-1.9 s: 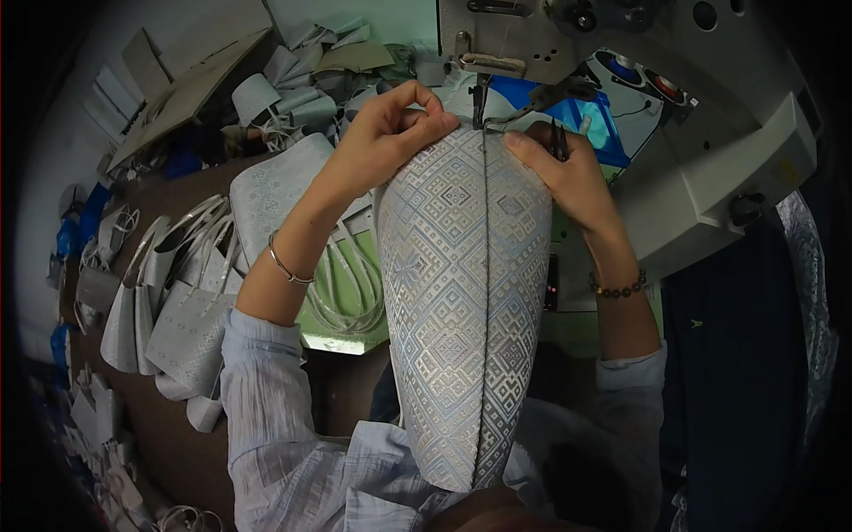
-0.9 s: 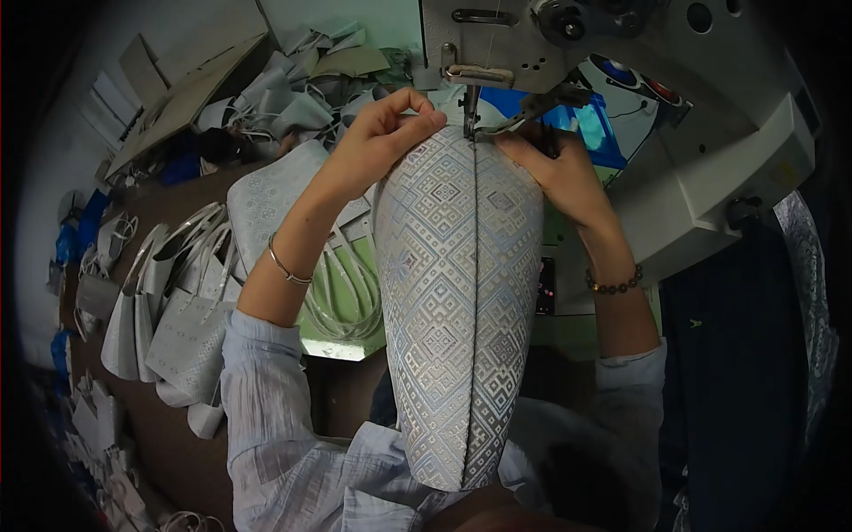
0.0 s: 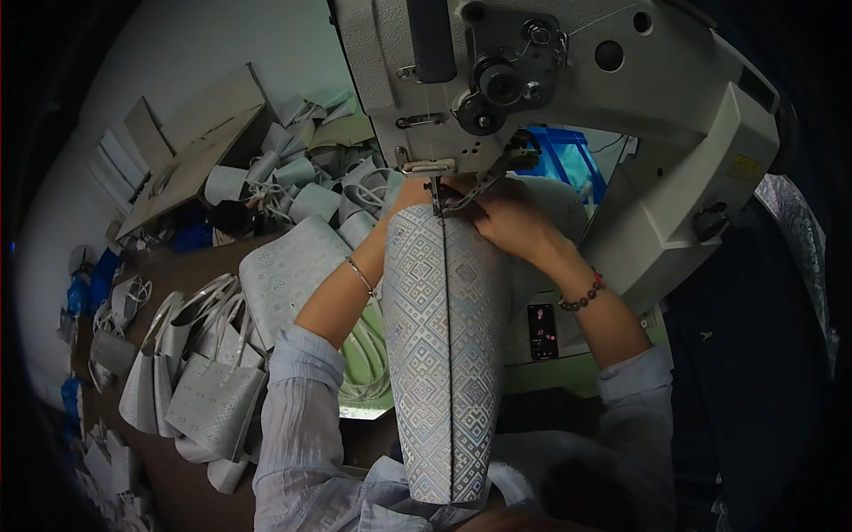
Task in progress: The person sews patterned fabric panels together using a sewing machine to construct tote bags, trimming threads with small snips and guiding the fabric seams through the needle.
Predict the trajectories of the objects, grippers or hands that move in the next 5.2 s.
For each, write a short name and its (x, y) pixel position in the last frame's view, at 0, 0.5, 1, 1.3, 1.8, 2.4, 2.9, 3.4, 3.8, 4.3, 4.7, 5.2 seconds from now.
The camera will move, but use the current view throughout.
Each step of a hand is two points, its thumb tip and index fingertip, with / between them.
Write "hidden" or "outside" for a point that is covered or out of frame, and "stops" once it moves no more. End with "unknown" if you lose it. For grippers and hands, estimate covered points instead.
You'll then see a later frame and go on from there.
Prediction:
patterned silver tote bag: (447, 339) (447, 339) (444, 338) (446, 333) (446, 307) (456, 322) (456, 318) (456, 310) (456, 300) (453, 287) (452, 277) (450, 260)
patterned silver tote bag: (549, 206) (383, 146) (284, 253) (284, 253) hidden hidden hidden hidden hidden hidden hidden hidden
small black thread snips: (477, 209) hidden hidden hidden (541, 386) (515, 466) (518, 461) (525, 452) (530, 438) (537, 415) (536, 396) (534, 367)
left hand: (452, 191)/(451, 183) (338, 119)/(326, 112) (403, 502)/(466, 430) (386, 507)/(459, 439) (419, 426)/(436, 421) (413, 463)/(419, 468) (412, 468)/(420, 472) (407, 446)/(421, 455) (404, 430)/(417, 435) (402, 407)/(416, 408) (398, 383)/(412, 381) (391, 351)/(412, 346)
right hand: (466, 208)/(446, 178) (522, 320)/(524, 316) (577, 404)/(565, 399) (517, 250)/(502, 249) (515, 382)/(524, 351) (488, 433)/(484, 440) (489, 432)/(485, 440) (497, 417)/(495, 418) (500, 400)/(498, 399) (517, 373)/(498, 370) (535, 356)/(498, 352) (505, 343)/(496, 322)

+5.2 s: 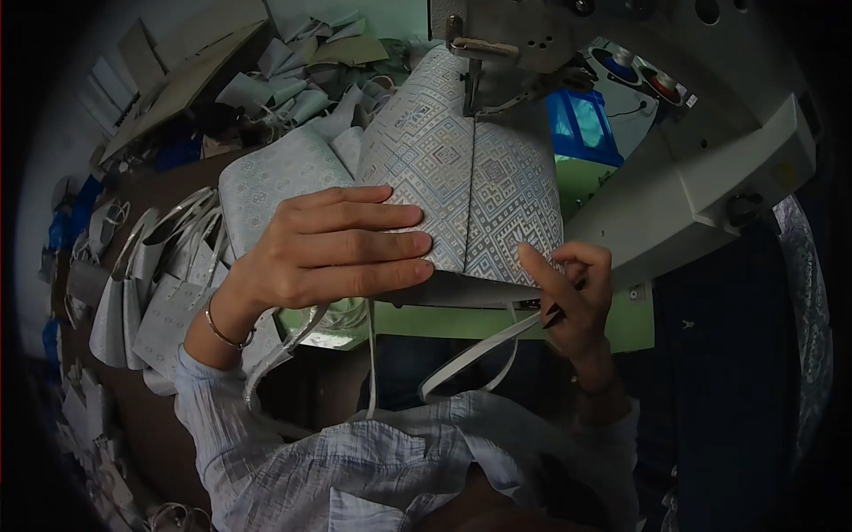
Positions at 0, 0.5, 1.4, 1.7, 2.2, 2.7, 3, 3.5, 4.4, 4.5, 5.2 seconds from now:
patterned silver tote bag: (463, 180) (459, 182) (453, 187) (460, 196) (480, 207) (468, 258) (470, 254) (482, 259) (453, 240) (452, 238) (457, 227)
small black thread snips: (554, 314) (557, 279) (566, 218) (572, 199) (574, 182) (559, 238) (558, 256) (521, 370) (592, 147) (590, 141) (598, 133)
left hand: (395, 273)/(426, 268) (391, 225)/(427, 221) (387, 151)/(427, 142) (387, 135)/(434, 129) (388, 126)/(438, 112) (441, 262)/(449, 204) (451, 370)/(444, 352) (445, 375)/(443, 368) (433, 118)/(426, 115) (437, 113)/(428, 110) (453, 98)/(438, 101)
right hand: (521, 282)/(522, 254) (534, 251)/(525, 217) (552, 209)/(531, 156) (564, 193)/(533, 146) (566, 177)/(542, 135) (555, 234)/(544, 181) (556, 253)/(546, 196) (518, 333)/(516, 294) (547, 140)/(580, 168) (549, 137)/(584, 166) (559, 131)/(569, 150)

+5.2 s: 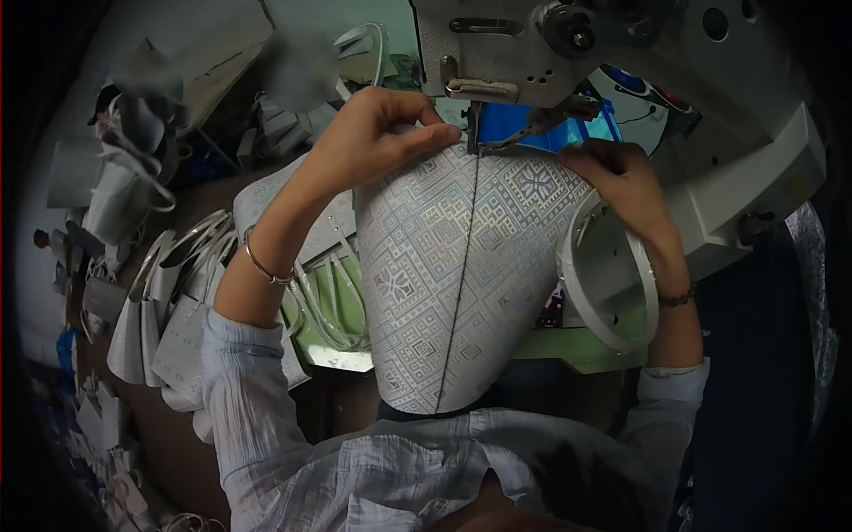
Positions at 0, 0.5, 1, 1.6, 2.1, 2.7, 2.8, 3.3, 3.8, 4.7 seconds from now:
patterned silver tote bag: (463, 266) (462, 264) (469, 260) (472, 235) (467, 228) (467, 215) (466, 212) (465, 196) (463, 176) (452, 162)
small black thread snips: (606, 160) (531, 386) (509, 407) (520, 397) (528, 384) (538, 363) (541, 355) (545, 327) (549, 290) (555, 224)
left hand: (453, 136)/(440, 137) (457, 128)/(436, 135) (462, 123)/(437, 128) (425, 384)/(441, 354) (417, 362)/(429, 369) (425, 331)/(435, 334) (425, 325)/(436, 328) (425, 294)/(443, 290) (421, 264)/(440, 253) (414, 193)/(435, 192)
right hand: (566, 161)/(577, 178) (503, 382)/(513, 354) (494, 380)/(500, 381) (505, 373)/(512, 369) (508, 360)/(515, 353) (516, 335)/(523, 322) (516, 331)/(525, 316) (513, 310)/(527, 284) (537, 268)/(537, 253) (537, 214)/(537, 192)

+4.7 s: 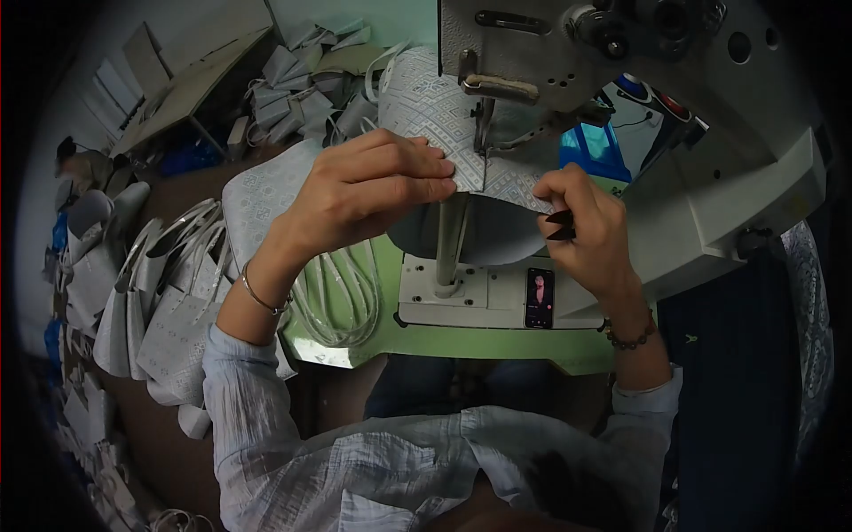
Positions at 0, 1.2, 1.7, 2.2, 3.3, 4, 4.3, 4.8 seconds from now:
patterned silver tote bag: (459, 157) (475, 151) (460, 156) (450, 163) (470, 230) stops
patterned silver tote bag: (269, 199) (269, 199) (269, 199) (269, 199) (288, 203) (302, 276) (352, 345) (400, 414)
small black thread snips: (560, 225) (555, 191) (551, 199) (546, 202) (564, 265) (539, 270) (526, 273) (502, 278)
left hand: (422, 186)/(446, 186) (420, 156)/(452, 143) (417, 158)/(447, 144) (419, 160)/(442, 133) (262, 277)/(248, 242) (295, 323)/(298, 306) (374, 437)/(375, 424) (437, 324)/(435, 282)
right hand: (542, 214)/(546, 192) (541, 187)/(539, 161) (541, 190)/(537, 163) (535, 191)/(531, 164) (552, 260)/(548, 246) (428, 294)/(423, 252) (425, 279)/(433, 247) (458, 289)/(457, 275)

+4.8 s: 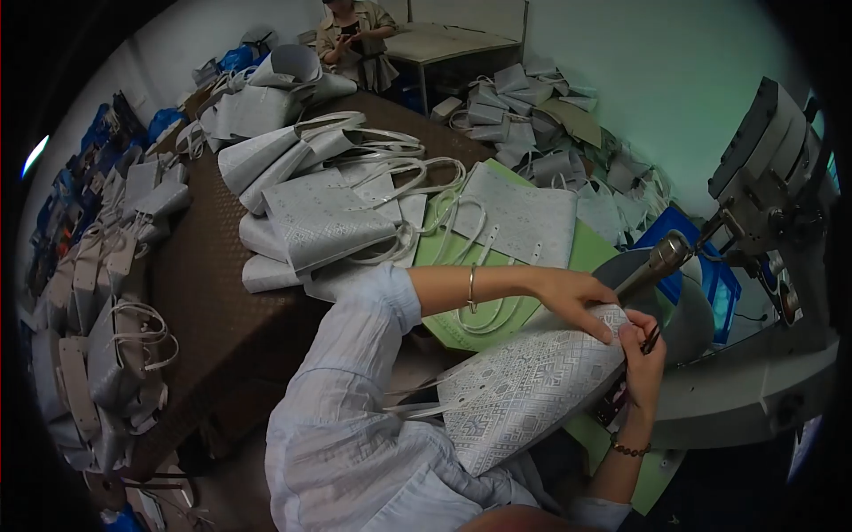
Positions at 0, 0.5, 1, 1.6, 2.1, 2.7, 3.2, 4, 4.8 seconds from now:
patterned silver tote bag: (666, 306) (666, 306) (666, 306) (666, 306) (666, 306) (666, 306) (666, 306) (653, 217) (648, 167)
patterned silver tote bag: (532, 386) (564, 374) (634, 358) (630, 354) (629, 348) (628, 346) (627, 348) (628, 337) (628, 337)
small black thread snips: (651, 338) (666, 362) (730, 299) (722, 296) (722, 293) (723, 292) (723, 290) (714, 288) (633, 388)
left hand: (606, 337)/(610, 315) (634, 326)/(623, 315) (691, 252)/(680, 242) (688, 245)/(673, 235) (687, 242)/(674, 232) (687, 237)/(674, 231) (689, 235)/(675, 230) (683, 267)/(694, 258) (634, 110)/(626, 103)
right hand: (623, 328)/(624, 320) (642, 352)/(640, 363) (708, 278)/(704, 296) (702, 277)/(695, 287) (703, 273)/(694, 283) (703, 270)/(696, 280) (704, 269)/(697, 276) (707, 292)/(715, 276) (644, 378)/(642, 378)

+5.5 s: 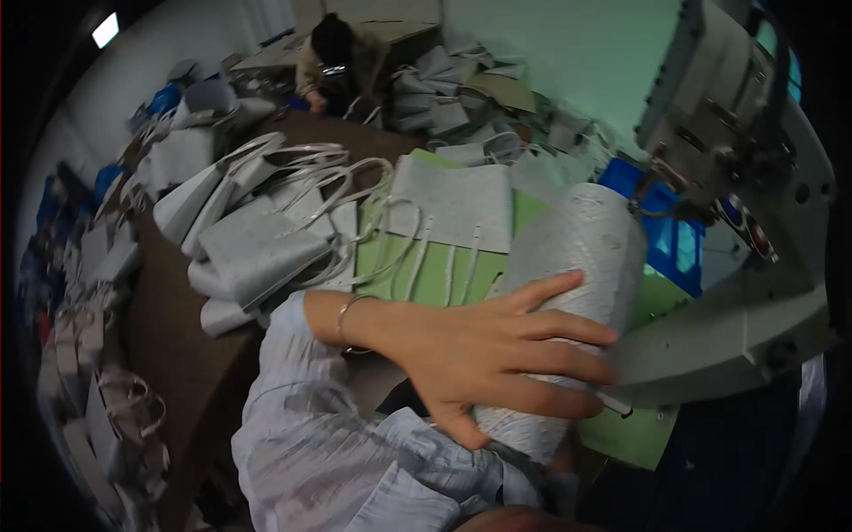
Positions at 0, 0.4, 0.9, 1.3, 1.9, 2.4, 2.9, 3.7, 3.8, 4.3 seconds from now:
patterned silver tote bag: (566, 306) (560, 298) (562, 286) (556, 300) (563, 315) (567, 310) (568, 299) (578, 276) (579, 271) (587, 259)
small black thread snips: hidden hidden (650, 357) (551, 424) (557, 461) (568, 454) (587, 445) (611, 420) (612, 415) (628, 393)
left hand: (490, 452)/(580, 406) (484, 437)/(561, 416) (506, 383)/(533, 394) (500, 388)/(519, 397) (476, 406)/(497, 415) (486, 398)/(505, 406) (494, 382)/(512, 394) (519, 344)/(543, 353) (522, 338)/(548, 344) (538, 310)/(567, 316)
right hand: (534, 360)/(533, 348) (574, 327)/(562, 317) (644, 342)/(635, 330) (523, 402)/(562, 397) (525, 434)/(557, 424) (536, 430)/(567, 414) (570, 406)/(581, 398) (604, 377)/(607, 364) (607, 373)/(608, 359) (618, 360)/(624, 336)

